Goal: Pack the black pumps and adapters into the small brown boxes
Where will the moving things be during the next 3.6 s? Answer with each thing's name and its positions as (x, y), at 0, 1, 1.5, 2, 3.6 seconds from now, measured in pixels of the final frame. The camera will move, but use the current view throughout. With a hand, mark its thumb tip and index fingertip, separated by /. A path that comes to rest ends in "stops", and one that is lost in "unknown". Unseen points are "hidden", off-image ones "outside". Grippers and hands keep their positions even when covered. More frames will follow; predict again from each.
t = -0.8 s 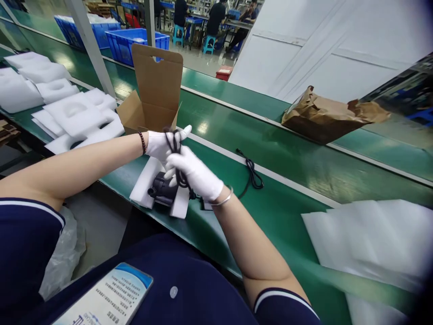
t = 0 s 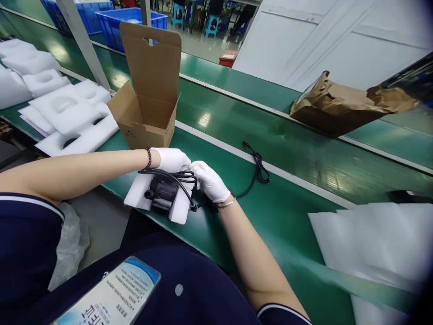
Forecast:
black pump with white foam end caps: (163, 192) (134, 173) (145, 108) (152, 118) hidden
black power adapter with cord: (213, 207) (213, 207) (213, 207) (213, 207) (180, 95)
coiled black pump cable: (180, 178) (134, 151) (161, 90) (156, 103) (177, 128)
right hand: (192, 168)/(189, 170) (166, 159)/(164, 144) unknown

